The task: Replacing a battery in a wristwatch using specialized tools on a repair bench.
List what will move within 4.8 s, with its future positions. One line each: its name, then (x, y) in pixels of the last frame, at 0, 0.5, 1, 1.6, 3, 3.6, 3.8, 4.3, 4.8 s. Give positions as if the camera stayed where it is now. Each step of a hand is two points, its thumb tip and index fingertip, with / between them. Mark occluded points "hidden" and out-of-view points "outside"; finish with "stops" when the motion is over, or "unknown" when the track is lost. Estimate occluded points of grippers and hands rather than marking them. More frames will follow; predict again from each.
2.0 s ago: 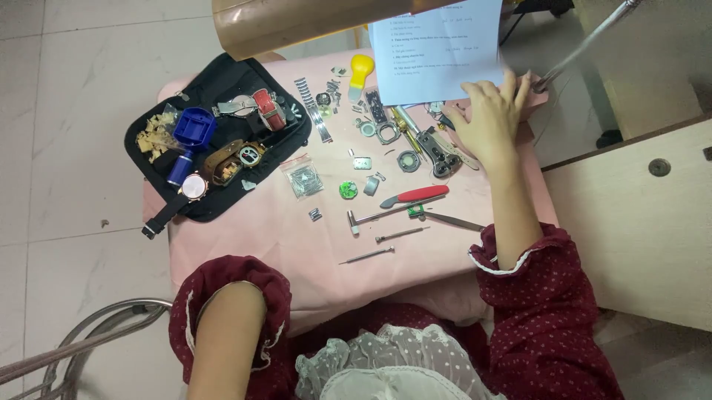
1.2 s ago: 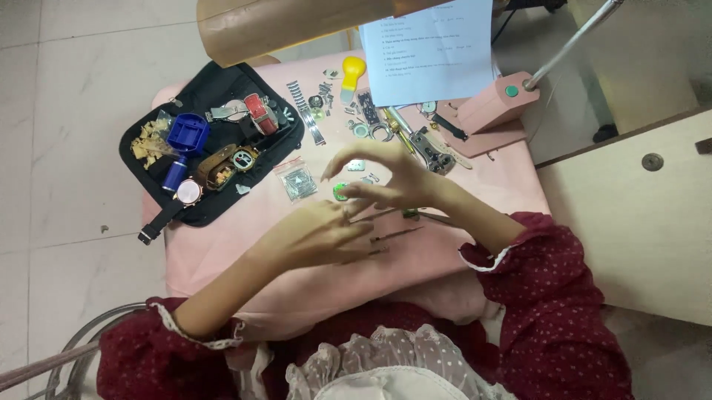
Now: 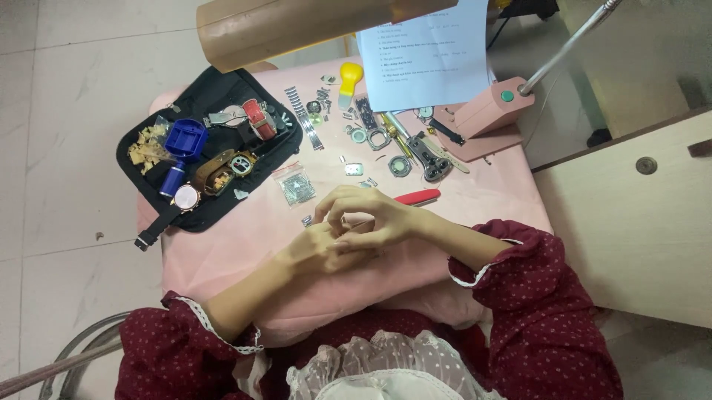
left hand: (379, 255)/(381, 239) (378, 252)/(379, 239) (375, 248)/(375, 238) (370, 246)/(368, 239) (354, 243)/(354, 242) (349, 236)/(339, 245) (345, 240)/(334, 249) (351, 236)/(339, 244) (355, 231)/(344, 236)

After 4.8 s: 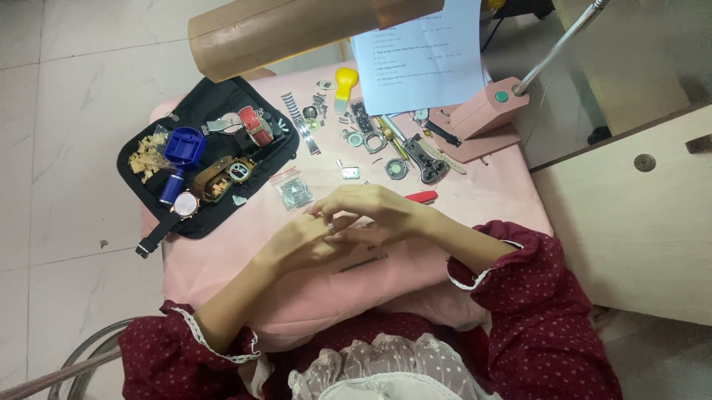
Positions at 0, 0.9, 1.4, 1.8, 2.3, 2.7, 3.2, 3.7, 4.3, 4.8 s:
left hand: (352, 235)/(342, 240) (357, 288)/(345, 272) (354, 283)/(338, 265) (349, 279)/(334, 262) (350, 272)/(332, 257) (350, 275)/(338, 256) (343, 276)/(347, 254) (348, 280)/(340, 260) (349, 279)/(347, 259) (351, 282)/(349, 264)
right hand: (331, 237)/(327, 226) (343, 253)/(339, 241) (340, 241)/(340, 234) (338, 237)/(340, 230) (334, 236)/(333, 223) (335, 232)/(333, 223) (335, 231)/(332, 223) (333, 237)/(330, 223) (332, 234)/(336, 223) (338, 239)/(344, 227)

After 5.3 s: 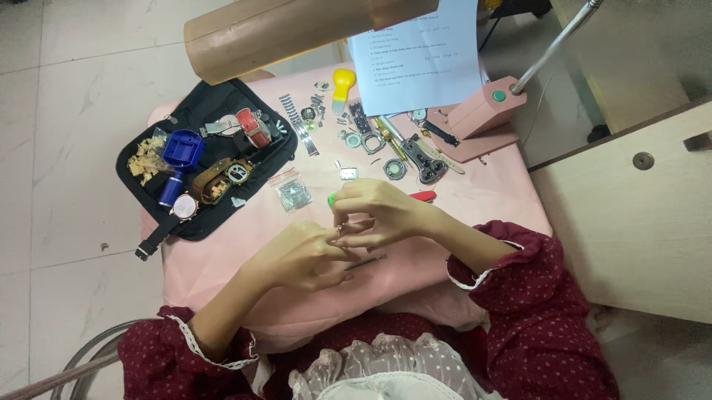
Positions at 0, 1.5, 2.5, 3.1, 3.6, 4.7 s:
left hand: (349, 280)/(350, 266) (348, 276)/(343, 260) (353, 279)/(337, 260) (340, 299)/(358, 267) (346, 296)/(342, 277) (355, 328)/(376, 305)
right hand: (337, 241)/(344, 227) (334, 233)/(321, 223) (330, 223)/(319, 217) (322, 225)/(313, 214) (338, 243)/(335, 232) (348, 273)/(353, 266)

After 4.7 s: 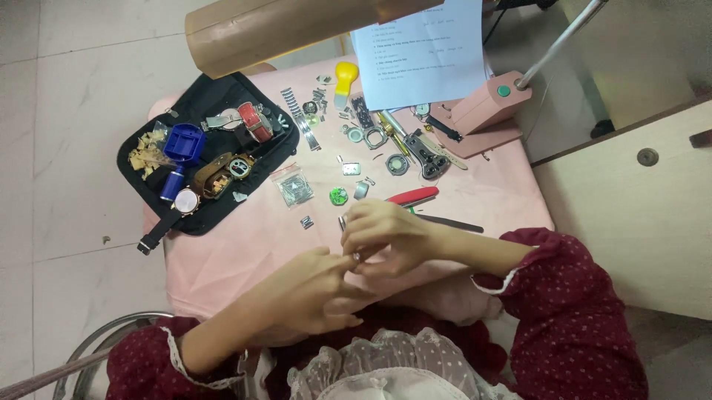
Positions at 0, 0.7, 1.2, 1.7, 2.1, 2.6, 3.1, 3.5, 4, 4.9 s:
left hand: (356, 323)/(377, 300) (354, 274)/(356, 258) (357, 280)/(362, 266) (350, 298)/(368, 278) (353, 306)/(377, 283) (363, 291)/(381, 272) (367, 278)/(381, 263) (378, 254)/(395, 238) (389, 240)/(403, 229) (392, 243)/(409, 224)
right hand: (349, 268)/(354, 261) (338, 223)/(342, 211) (339, 225)/(341, 215) (337, 223)/(332, 208) (346, 231)/(345, 224) (348, 229)/(349, 219) (344, 220)/(340, 210) (344, 206)/(338, 181) (338, 217)/(334, 209) (338, 208)/(337, 200)

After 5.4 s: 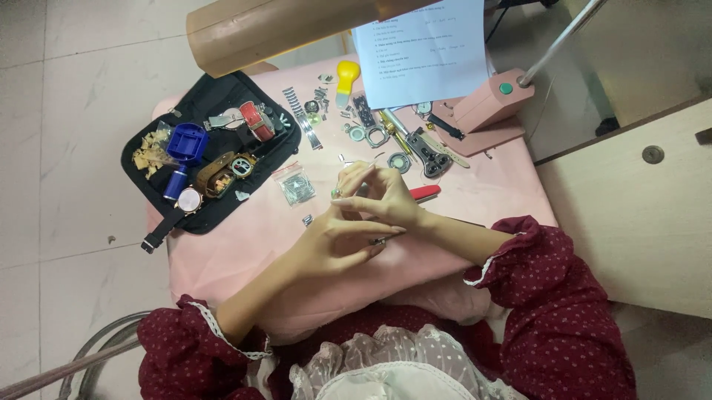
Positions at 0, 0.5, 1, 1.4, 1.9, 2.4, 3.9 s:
left hand: (390, 244)/(405, 224) (391, 249)/(406, 229) (394, 244)/(409, 225) (394, 246)/(410, 227) (396, 249)/(412, 232) (391, 251)/(407, 233) (377, 255)/(398, 238)

